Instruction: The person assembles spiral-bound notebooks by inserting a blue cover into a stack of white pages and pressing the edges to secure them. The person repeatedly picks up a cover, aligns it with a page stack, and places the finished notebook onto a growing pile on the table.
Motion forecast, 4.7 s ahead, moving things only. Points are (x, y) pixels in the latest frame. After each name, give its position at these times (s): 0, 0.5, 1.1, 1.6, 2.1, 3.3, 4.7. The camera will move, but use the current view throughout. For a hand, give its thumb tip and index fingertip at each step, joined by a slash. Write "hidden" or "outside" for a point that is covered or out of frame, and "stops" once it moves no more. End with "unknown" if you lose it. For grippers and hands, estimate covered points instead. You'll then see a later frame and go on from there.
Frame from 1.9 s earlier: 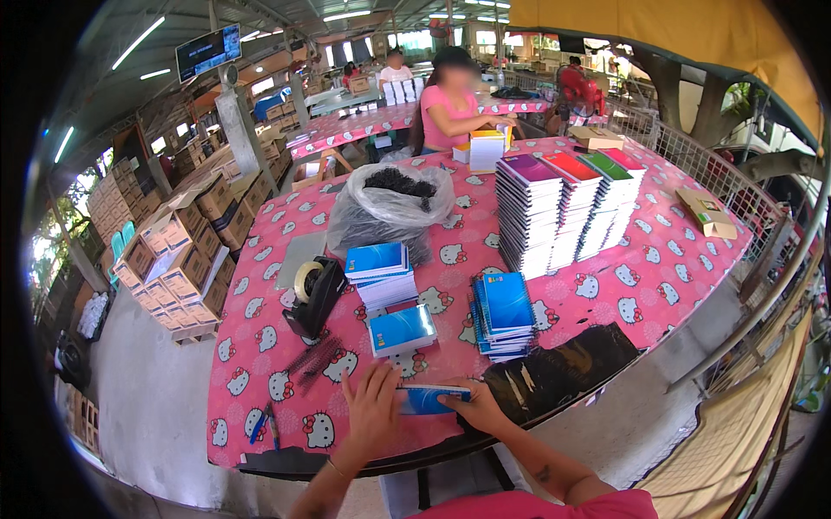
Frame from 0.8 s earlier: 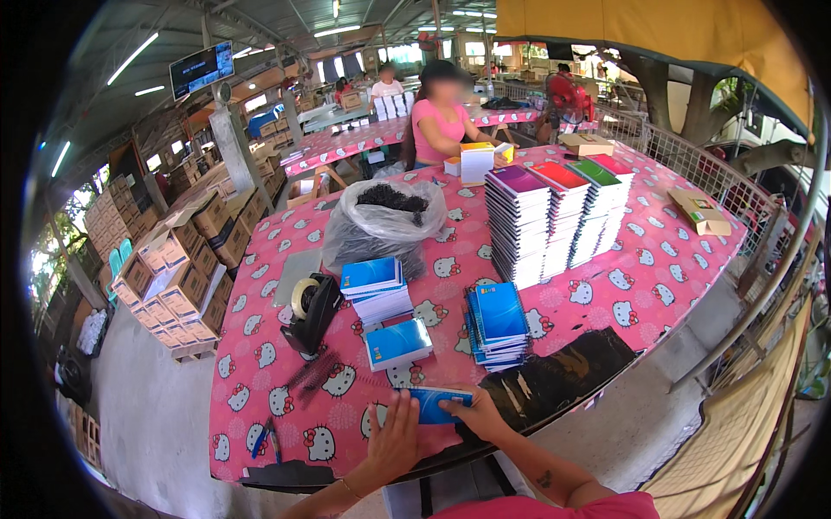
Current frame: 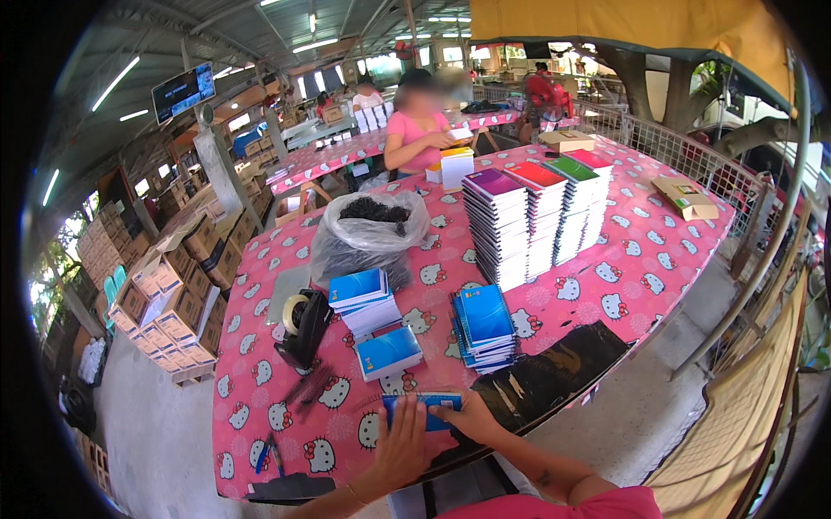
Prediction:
blue notebook: (423, 410) (423, 410) (439, 409) (439, 412) (440, 414) (442, 419) (483, 312)
blue notebook: (388, 350) (388, 350) (388, 350) (388, 350) (388, 350) (388, 350) (423, 375)
left hand: (438, 431)/(411, 395) (444, 428)/(416, 391) (440, 421)/(429, 396) (440, 421)/(431, 397) (439, 414)/(436, 401) (438, 420)/(438, 407) (399, 387)/(395, 375)
right hand: (429, 413)/(425, 400) (430, 414)/(423, 395) (435, 421)/(428, 411) (435, 420)/(431, 412) (442, 417)/(436, 398) (453, 409)/(456, 402) (440, 395)/(441, 377)

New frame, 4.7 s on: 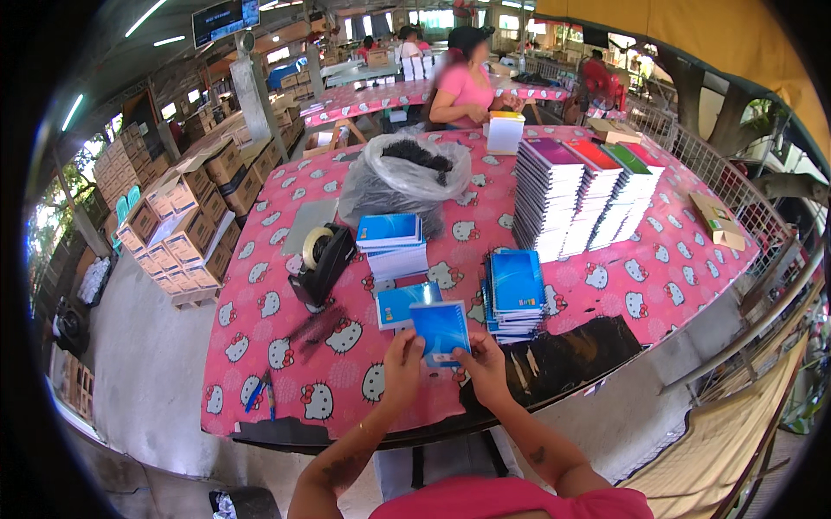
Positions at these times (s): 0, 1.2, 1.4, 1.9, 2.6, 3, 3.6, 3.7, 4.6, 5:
blue notebook: (440, 332) (442, 368) (444, 368) (446, 362) (443, 373) (446, 370) (441, 379) stops
black spiral coil: hidden (309, 322) (359, 345) (382, 362) (380, 360) (382, 348) (387, 359) (388, 359) (408, 356) hidden
left hand: (415, 341)/(413, 327) (333, 326)/(332, 311) (362, 349)/(364, 338) (399, 362)/(399, 353) (410, 370)/(409, 348) (428, 375)/(414, 339) (423, 372)/(420, 362) (423, 374)/(419, 362) (446, 396)/(430, 356) (458, 406)/(442, 358)
right hand: (456, 357)/(459, 339) (452, 371)/(447, 359) (454, 375)/(449, 364) (457, 365)/(451, 351) (454, 374)/(448, 361) (452, 372)/(448, 358) (449, 378)/(443, 365) (449, 379)/(444, 366) (445, 383)/(441, 370) (443, 385)/(436, 367)

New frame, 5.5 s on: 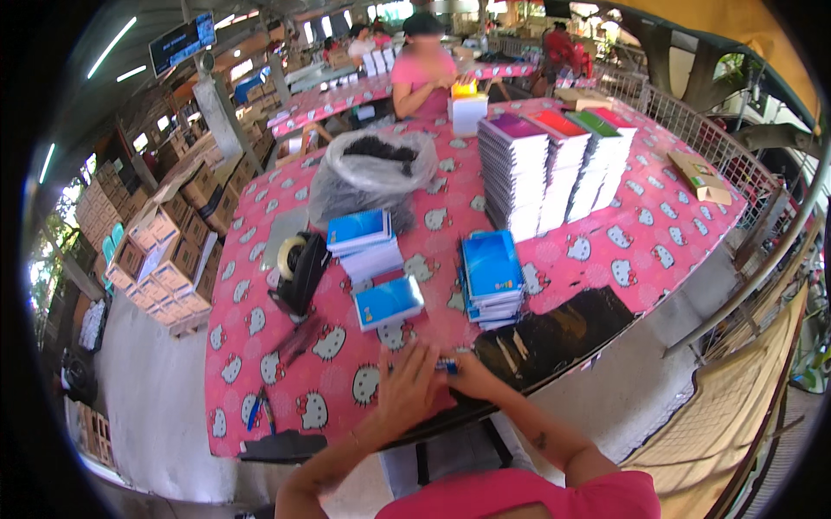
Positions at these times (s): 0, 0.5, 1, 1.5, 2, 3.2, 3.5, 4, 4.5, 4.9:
blue notebook: (439, 367) (441, 363) (444, 371) (440, 335) (489, 259) hidden hidden hidden hidden hidden
stack of blue spiral notebooks: (492, 280) (492, 280) (492, 280) (492, 280) (492, 280) (496, 294) (537, 336) (545, 355) (554, 356) (540, 356)
left hand: (446, 390)/(435, 361) (440, 364)/(436, 353) (445, 370)/(440, 359) (434, 349)/(431, 335) (399, 322)/(394, 303) (477, 276)/(492, 281) (514, 299)/(540, 302) (526, 305)/(554, 305) (534, 300)/(561, 304) (538, 293)/(565, 300)
right hand: (437, 376)/(428, 362) (444, 372)/(439, 355) (458, 363)/(455, 357) (449, 356)/(455, 327) (509, 260)/(532, 222) (512, 294)/(524, 268) (530, 370)/(593, 323) (521, 391)/(596, 359) (530, 391)/(600, 366) (512, 395)/(590, 367)

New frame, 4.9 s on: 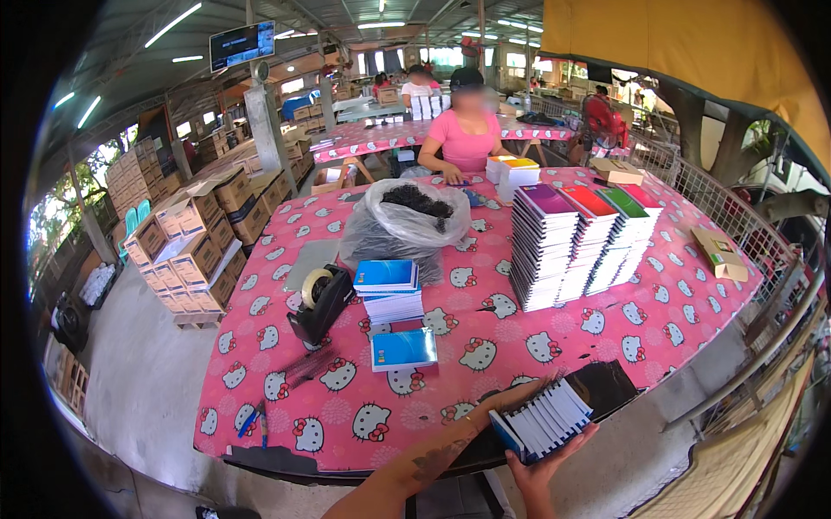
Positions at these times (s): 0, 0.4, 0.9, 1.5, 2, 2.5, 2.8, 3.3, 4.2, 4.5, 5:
stack of blue spiral notebooks: (541, 420) (541, 421) (545, 407) (552, 407) (551, 409) (545, 417) (547, 421) (538, 363) (534, 347) (532, 342) (528, 344)
left hand: (549, 362)/(574, 371) (539, 352)/(557, 352) (580, 465)/(589, 418) (580, 462)/(595, 413) (547, 459)/(574, 434) (548, 374)/(551, 345) (558, 366)/(581, 373) (509, 351)/(520, 342) (532, 332)/(526, 338) (523, 332)/(510, 336) (398, 377)/(407, 360)

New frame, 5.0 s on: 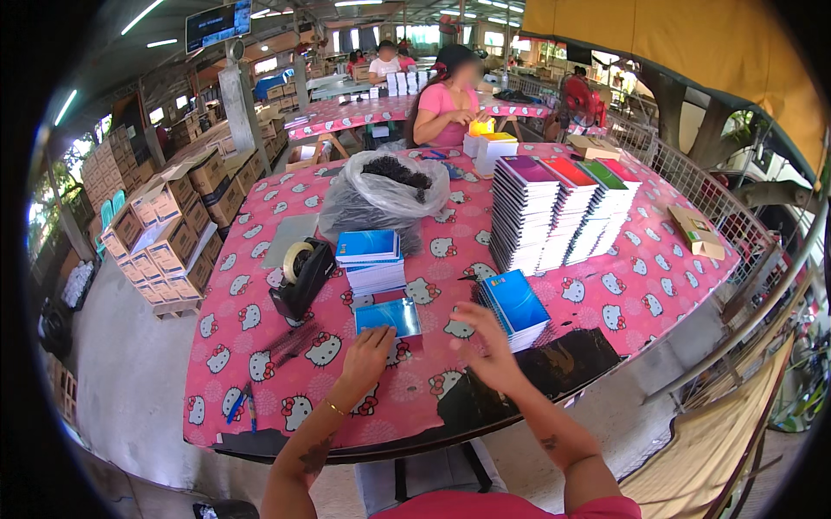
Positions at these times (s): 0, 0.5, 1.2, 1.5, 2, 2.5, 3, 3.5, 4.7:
blue notebook: (387, 319) (413, 329) (433, 372) (428, 374) (422, 377) stops
black spiral coil: hidden hidden hidden (281, 337) (340, 361) (361, 376) (355, 377) (362, 376) (418, 366)
left hand: (382, 349)/(391, 331) (391, 327)/(393, 322) (400, 376)/(399, 351) (311, 343)/(303, 335) (356, 366)/(353, 358) (378, 381)/(375, 372) (375, 381)/(373, 373) (382, 383)/(379, 371) (429, 406)/(404, 366)
right hand: (457, 345)/(458, 315) (428, 342)/(437, 314) (440, 375)/(440, 364) (436, 377)/(433, 364) (431, 380)/(428, 370) (433, 382)/(430, 364) (433, 382)/(426, 371) (434, 387)/(427, 378) (429, 382)/(424, 376)

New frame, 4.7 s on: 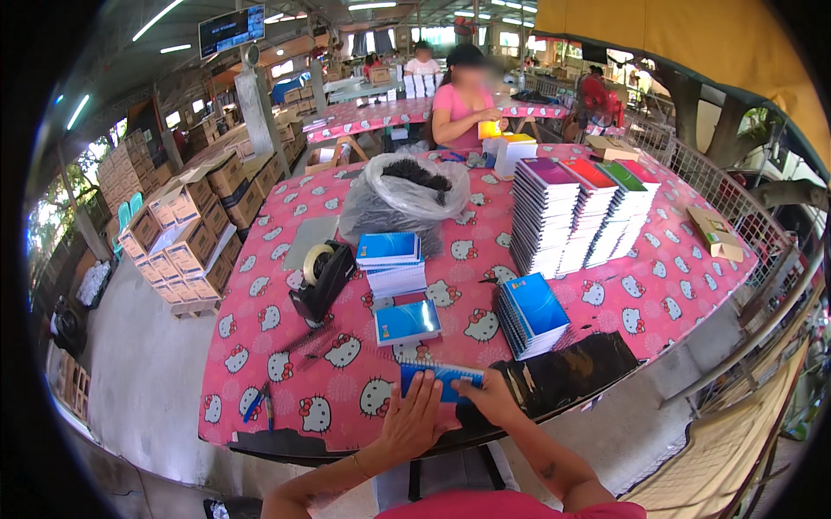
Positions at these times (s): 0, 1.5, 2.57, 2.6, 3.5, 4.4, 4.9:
blue notebook: (440, 381) (454, 386) (449, 391) (451, 391) (536, 303) stops
blue notebook: (406, 320) (406, 320) (406, 320) (406, 320) (406, 320) (409, 318) (443, 373)
left hand: (448, 408)/(425, 368) (450, 391)/(449, 370) (455, 390)/(453, 378) (455, 390)/(452, 379) (517, 327)/(529, 320) (408, 342)/(410, 328) (422, 378)/(427, 354)
right hand: (449, 384)/(444, 377) (446, 395)/(443, 391) (469, 385)/(466, 379) (469, 387)/(466, 381) (548, 336)/(563, 306) (455, 365)/(460, 341) (453, 376)/(452, 363)

